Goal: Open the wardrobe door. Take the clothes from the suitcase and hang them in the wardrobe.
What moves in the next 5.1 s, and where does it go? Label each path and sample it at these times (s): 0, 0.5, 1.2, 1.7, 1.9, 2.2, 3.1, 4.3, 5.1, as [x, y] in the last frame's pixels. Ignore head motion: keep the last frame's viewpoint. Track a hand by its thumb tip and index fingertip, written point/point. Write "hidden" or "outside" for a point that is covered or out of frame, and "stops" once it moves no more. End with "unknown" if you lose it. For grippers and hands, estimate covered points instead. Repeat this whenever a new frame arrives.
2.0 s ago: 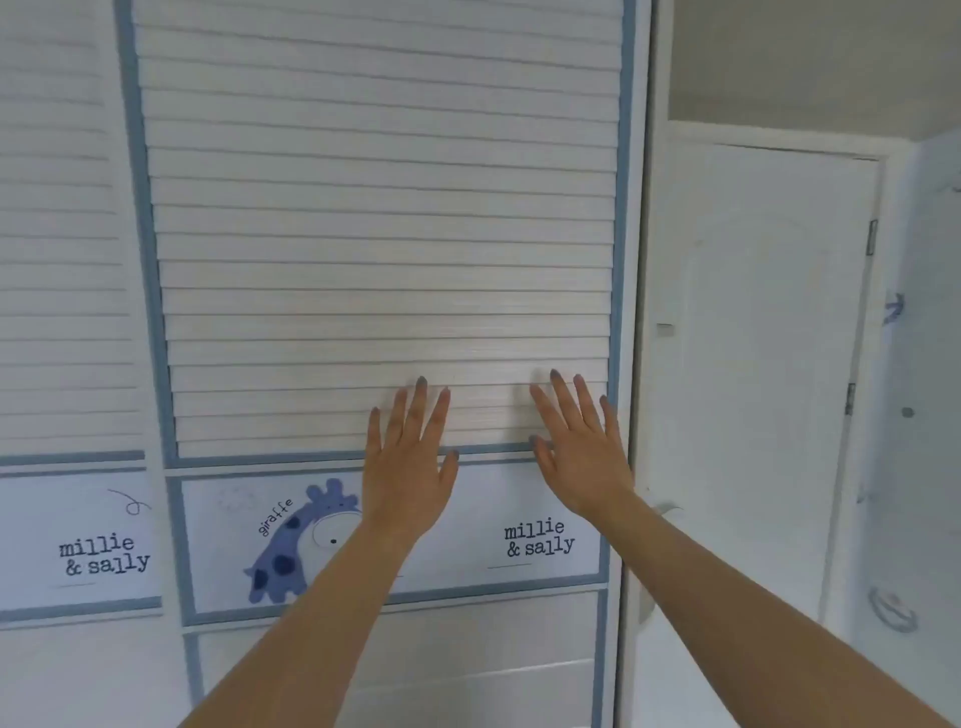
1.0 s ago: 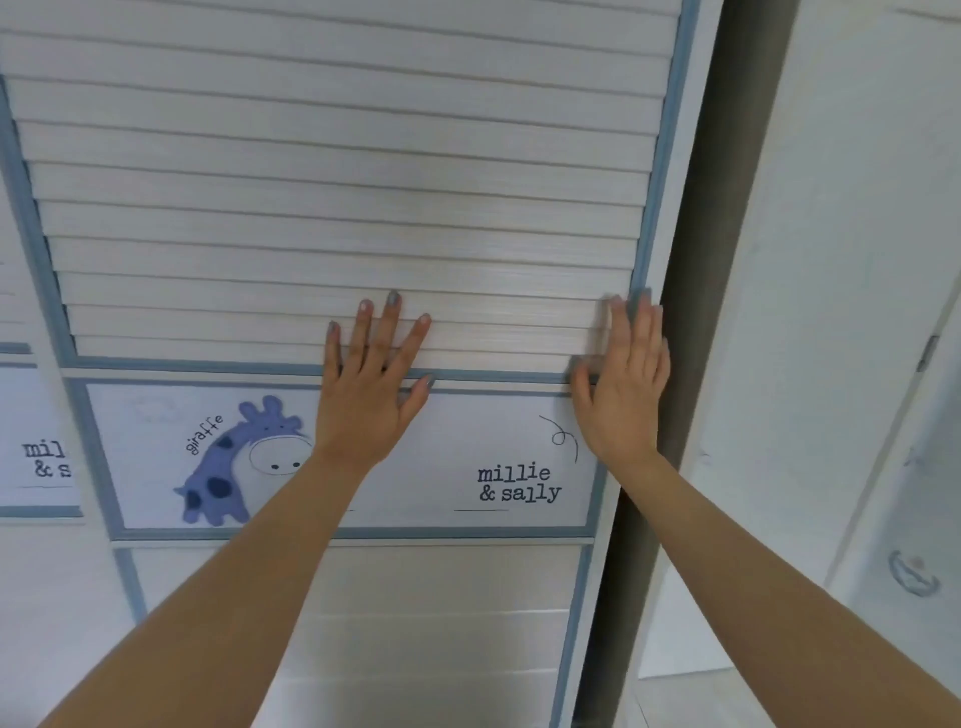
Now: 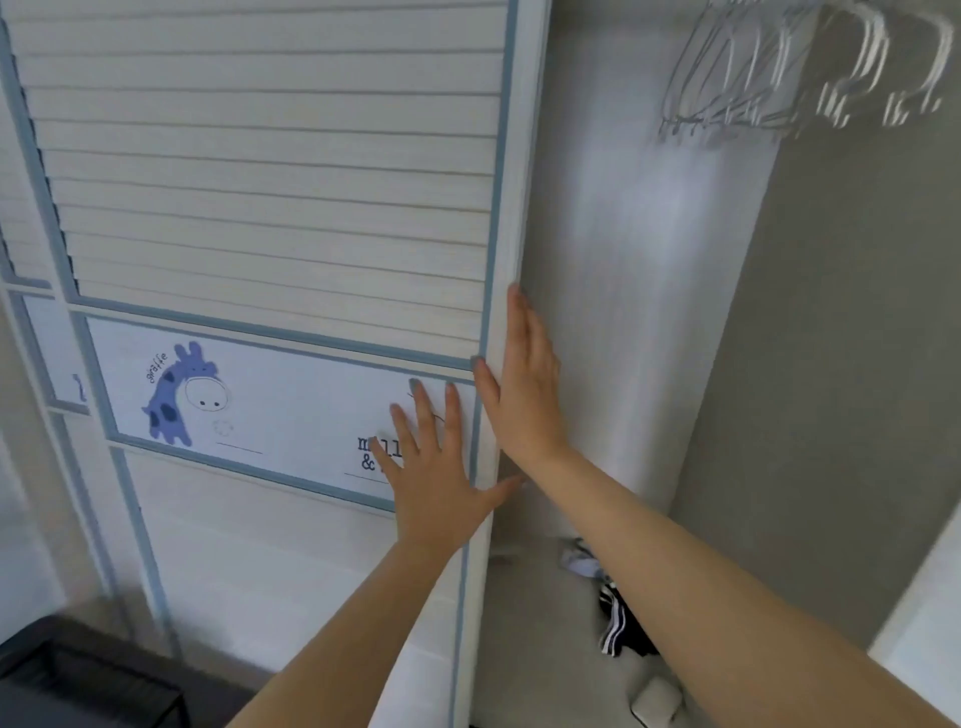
white louvered sliding wardrobe door with giraffe panel: [285, 300] [167, 291] [117, 297] [275, 608] stops
left hand: [522, 470]/[444, 392] [390, 452]/[324, 368] [355, 443]/[285, 359] [438, 601]/[437, 589] outside outside outside outside outside
right hand: [477, 351]/[515, 284] [354, 343]/[370, 274] [324, 374]/[329, 287] [485, 567]/[477, 560] outside outside unknown

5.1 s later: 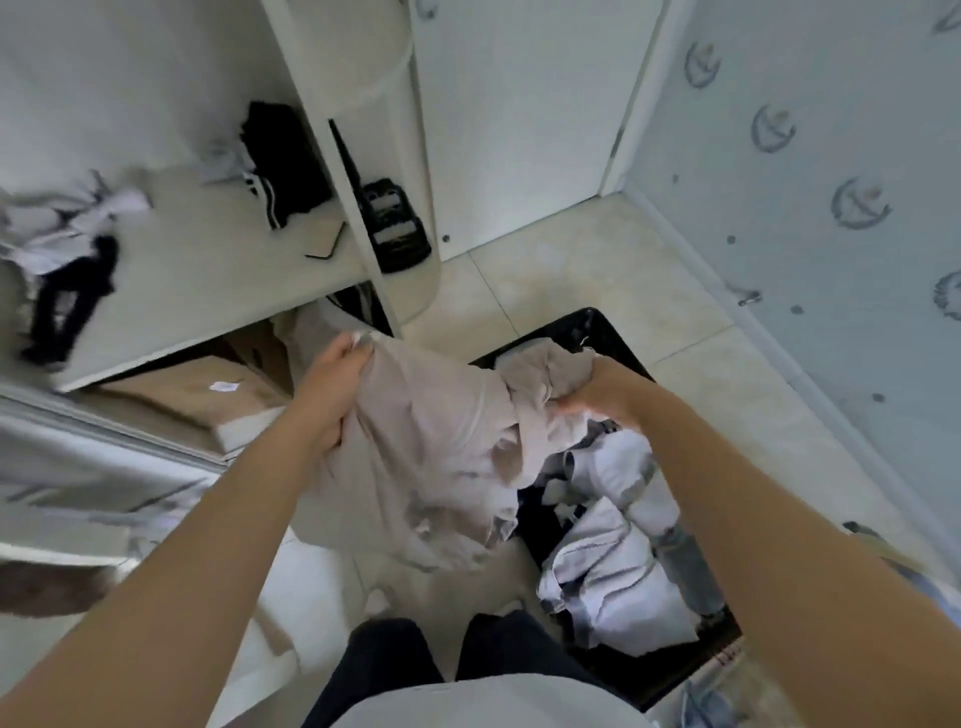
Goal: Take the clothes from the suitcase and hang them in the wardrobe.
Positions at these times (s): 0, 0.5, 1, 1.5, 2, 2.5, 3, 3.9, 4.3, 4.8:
light beige hooded jacket: [435, 443] [136, 446] outside outside outside outside outside hidden hidden hidden
left hand: [373, 333]/[386, 343] [245, 423]/[184, 302] [83, 332]/[75, 298] [7, 443]/[53, 394] [25, 386]/[65, 390] outside outside unknown
right hand: [544, 416]/[552, 392] [273, 305]/[272, 320] [267, 299]/[323, 324] [199, 364]/[192, 364] [173, 338]/[138, 308] [194, 313]/[217, 319] outside unknown

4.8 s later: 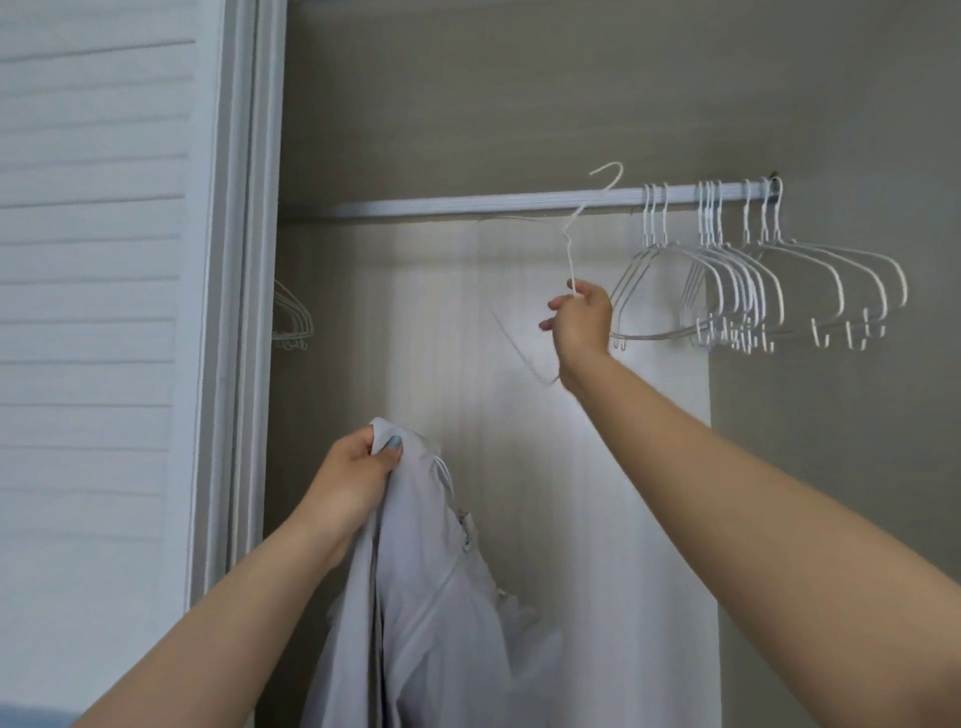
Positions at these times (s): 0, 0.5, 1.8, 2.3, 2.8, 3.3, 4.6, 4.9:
light beige hooded jacket: [428, 600] outside hidden hidden hidden hidden hidden hidden
white wire hanger: [559, 278] [627, 506] outside outside hidden hidden outside hidden
left hand: [398, 439]/[417, 449] [378, 553]/[400, 555] outside outside outside outside outside outside
right hand: [569, 312]/[564, 285] [542, 490]/[568, 508] outside outside unknown

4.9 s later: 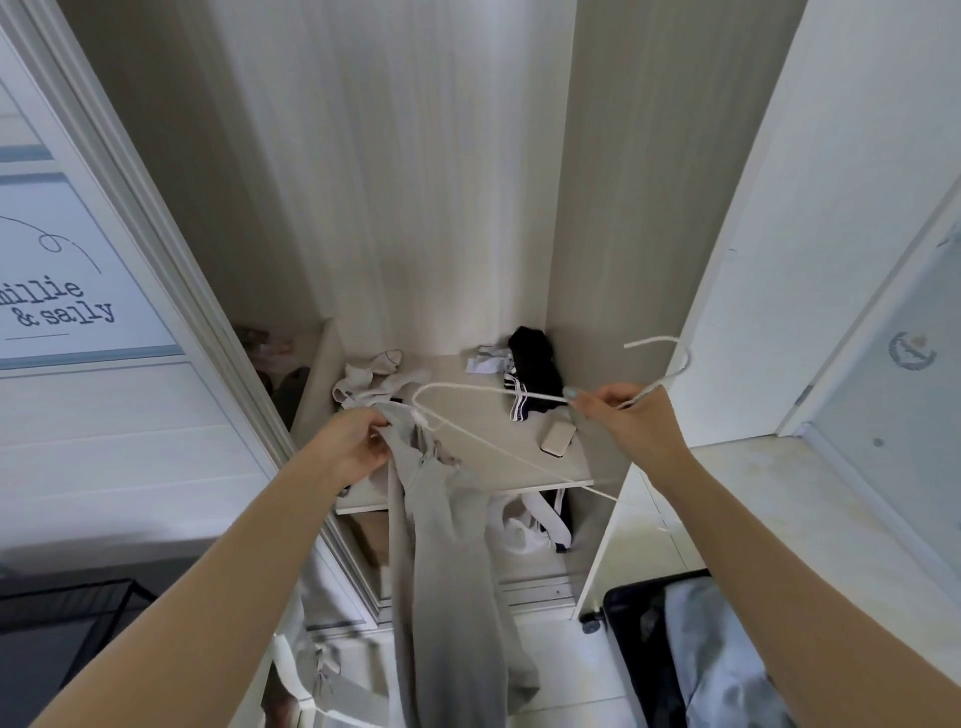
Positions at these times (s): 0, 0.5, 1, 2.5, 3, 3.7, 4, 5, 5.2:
light beige hooded jacket: [453, 570] [439, 516] [444, 480] [437, 525] [438, 511] [423, 518] [444, 503] [494, 462] [497, 428]
white wire hanger: [556, 420] [509, 431] [506, 409] [420, 387] [390, 387] [408, 387] [410, 340] [498, 243] [478, 201]
left hand: [387, 429]/[392, 416] [444, 412]/[462, 385] [468, 385]/[456, 367] [341, 419]/[352, 418] [332, 403]/[348, 399] [353, 417]/[374, 409] [349, 347]/[374, 337] [376, 282]/[390, 283] [357, 252]/[368, 249]
right hand: [564, 386]/[582, 416] [502, 400]/[499, 426] [510, 375]/[531, 394] [574, 457]/[566, 447] [575, 420]/[556, 366] [560, 354]/[527, 332] [490, 326]/[467, 319] [547, 241]/[538, 245] [584, 316]/[628, 222]

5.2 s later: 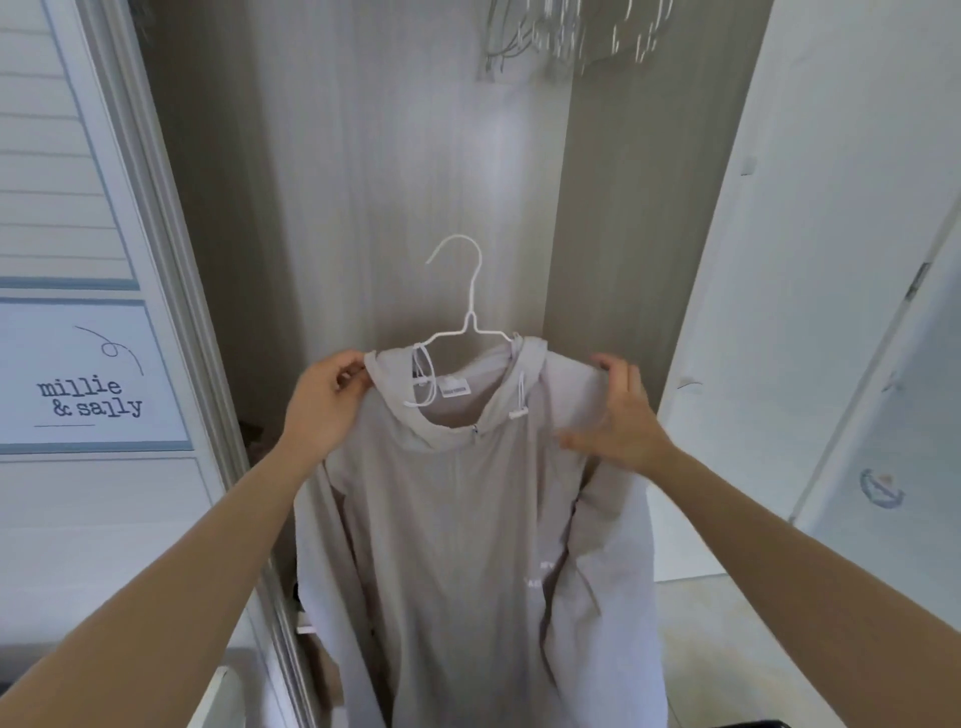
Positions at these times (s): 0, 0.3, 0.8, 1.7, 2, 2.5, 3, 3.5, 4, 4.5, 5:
light beige hooded jacket: [473, 540] [481, 513] [461, 498] [434, 362] [377, 250] [290, 136] [261, 158] [290, 208] [375, 359] stops
white wire hanger: [470, 342] [467, 308] [424, 297] [395, 179] [322, 17] outside outside hidden hidden hidden hidden
left hand: [367, 375]/[377, 374] [361, 353]/[376, 354] [315, 333]/[320, 345] [371, 300]/[363, 275] [325, 223]/[326, 210] [311, 188]/[284, 159] [257, 198]/[253, 192] [329, 309]/[300, 293] [468, 598]/[474, 588] outside outside
right hand: [555, 441]/[592, 365] [544, 409]/[567, 402] [570, 352]/[579, 343] [456, 203]/[442, 211] [369, 58]/[380, 66] outside outside [371, 233]/[369, 242] [562, 603]/[548, 607] outside outside

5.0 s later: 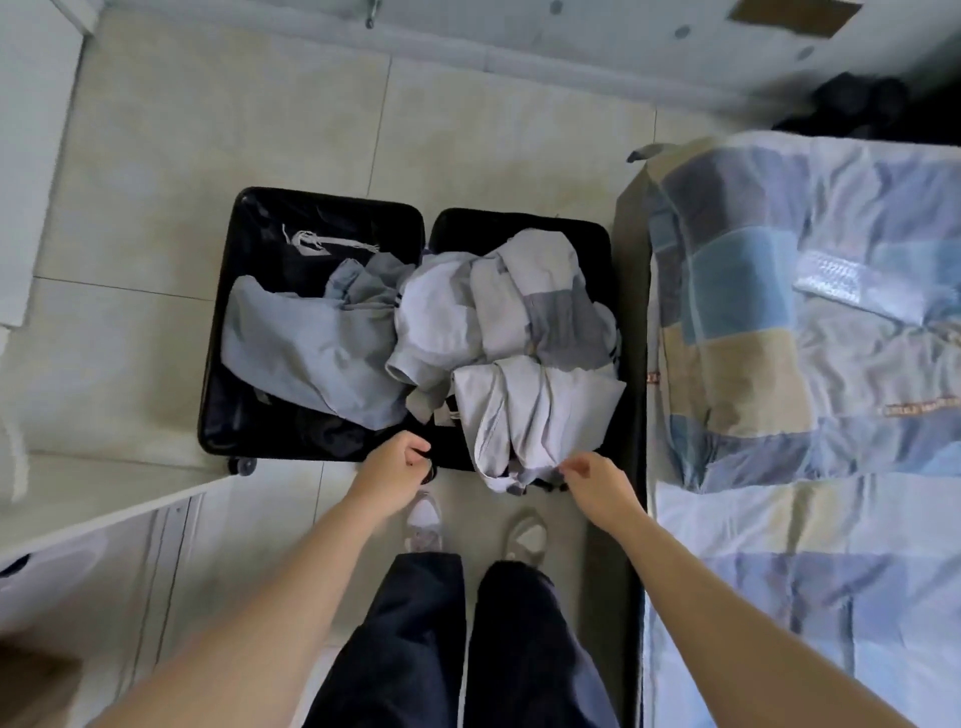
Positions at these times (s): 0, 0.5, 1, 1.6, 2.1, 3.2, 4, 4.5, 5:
gray and black color-block sweater: [541, 360] [534, 370] [529, 369] [544, 329] [461, 262] outside outside hidden hidden
left hand: [425, 458]/[430, 447] [493, 431]/[472, 417] [494, 393]/[496, 391] [497, 325]/[489, 311] unknown
right hand: [571, 473]/[562, 474] [520, 438]/[556, 436] [588, 417]/[575, 410] [671, 222]/[660, 177] unknown

